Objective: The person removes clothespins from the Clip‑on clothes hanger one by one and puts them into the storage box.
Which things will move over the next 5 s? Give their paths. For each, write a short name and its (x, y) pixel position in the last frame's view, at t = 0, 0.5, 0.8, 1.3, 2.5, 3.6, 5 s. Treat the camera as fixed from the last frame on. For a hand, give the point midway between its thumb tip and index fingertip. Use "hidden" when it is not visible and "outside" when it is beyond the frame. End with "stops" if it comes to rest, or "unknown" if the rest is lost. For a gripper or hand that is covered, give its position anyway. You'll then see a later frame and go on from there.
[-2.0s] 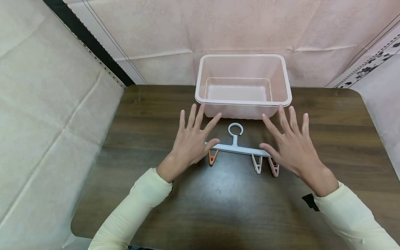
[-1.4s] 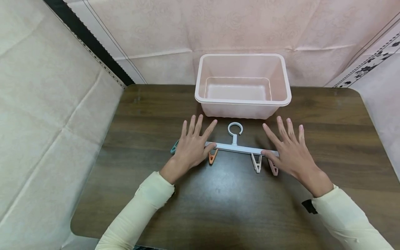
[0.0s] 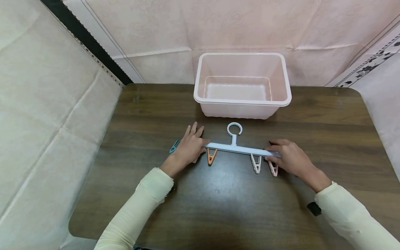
light blue clip-on hanger: (234, 148) (233, 148) (233, 149) (236, 147) (238, 135) (235, 133) (234, 129)
pale blue clothespin: hidden hidden hidden (294, 174) (293, 152) (296, 143) (317, 135)
pink clothespin: (274, 168) (273, 168) (273, 170) (274, 166) (279, 148) (280, 142) (280, 138)
off-white clothespin: (256, 164) (256, 164) (255, 166) (256, 162) (259, 147) (258, 144) (260, 140)
left hand: (207, 145) (204, 145) (205, 144) (205, 143) (208, 135) (207, 135) (205, 132)
right hand: (265, 153) (263, 155) (264, 157) (268, 152) (278, 140) (291, 128) (311, 135)

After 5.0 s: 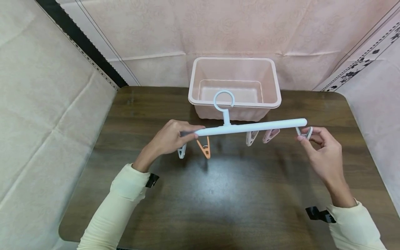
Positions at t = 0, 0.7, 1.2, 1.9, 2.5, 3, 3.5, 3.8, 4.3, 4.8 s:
light blue clip-on hanger: (227, 128) (227, 130) (226, 131) (224, 129) (224, 131) (222, 132) stops
pale blue clothespin: (304, 135) (306, 135) (303, 137) (301, 138) (303, 131) (288, 111) (279, 84) (268, 86) (264, 90) hidden
pink clothespin: (270, 136) (269, 137) (269, 142) (266, 139) (264, 140) (261, 142) (259, 142) stops
off-white clothespin: (251, 138) (250, 139) (249, 142) (246, 139) (245, 141) (243, 142) (242, 143) stops
left hand: (200, 133) (200, 134) (199, 136) (198, 134) (198, 135) (196, 136) stops
right hand: (299, 135) (305, 136) (304, 135) (302, 138) (302, 128) (285, 106) (278, 80) (266, 83) (262, 87) (264, 90)

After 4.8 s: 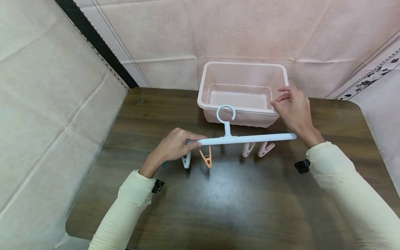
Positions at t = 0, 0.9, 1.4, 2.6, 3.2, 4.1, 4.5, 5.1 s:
light blue clip-on hanger: (228, 139) (231, 136) (234, 136) (235, 135) (235, 136) stops
pink clothespin: (266, 149) (270, 147) (274, 147) (277, 145) (282, 149) (292, 146) stops
off-white clothespin: (248, 149) (252, 147) (255, 147) (257, 147) (257, 147) (258, 148) (259, 147) (260, 151)
right hand: (275, 96) (302, 108) (305, 133) (277, 146) (281, 147) (291, 145) stops

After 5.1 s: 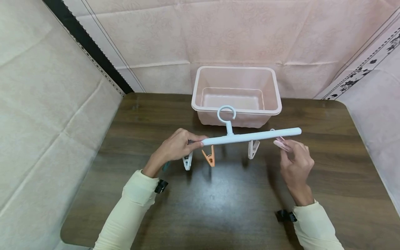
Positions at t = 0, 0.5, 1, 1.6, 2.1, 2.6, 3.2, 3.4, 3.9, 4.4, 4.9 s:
light blue clip-on hanger: (230, 138) (230, 136) (227, 133) (224, 135) (223, 136) (222, 137) (225, 138) (225, 138) (225, 139) (226, 139) (229, 139)
pink clothespin: (282, 144) (283, 145) (287, 143) (286, 120) (277, 108) (272, 98) (267, 92) (266, 94) hidden hidden hidden
off-white clothespin: (252, 149) (253, 146) (249, 142) (246, 144) (243, 145) (242, 146) (245, 147) (245, 148) (244, 148) (246, 149) (250, 149)
right hand: (282, 142) (284, 143) (286, 141) (284, 117) (275, 105) (267, 95) (262, 91) (261, 92) (258, 95) (259, 92) (261, 92)

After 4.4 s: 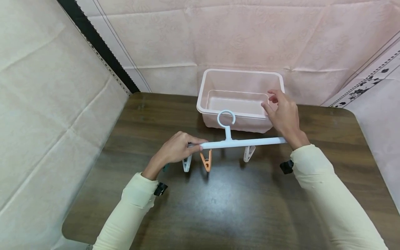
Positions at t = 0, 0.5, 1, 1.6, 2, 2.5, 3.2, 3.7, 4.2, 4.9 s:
off-white clothespin: (249, 153) (253, 154) (254, 153) (255, 151) (255, 151) (256, 149) (257, 149) (256, 149) (257, 148) (259, 148)
right hand: (264, 97) (267, 97) (268, 100) (269, 109) (268, 117) (270, 125) (276, 136) (270, 145) (262, 150) (256, 149)

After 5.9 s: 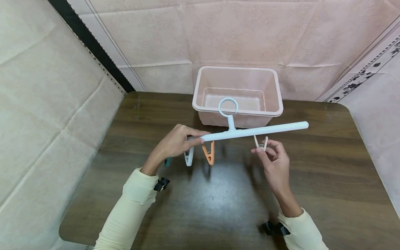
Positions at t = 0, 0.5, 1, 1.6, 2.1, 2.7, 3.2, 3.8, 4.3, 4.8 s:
off-white clothespin: (261, 145) (264, 144) (266, 144) (267, 145) (267, 143) (265, 144) (266, 145) (266, 141) (270, 125) (271, 109)
right hand: (259, 146) (262, 143) (265, 143) (268, 146) (270, 145) (267, 144) (268, 146) (267, 141) (272, 122) (272, 106)

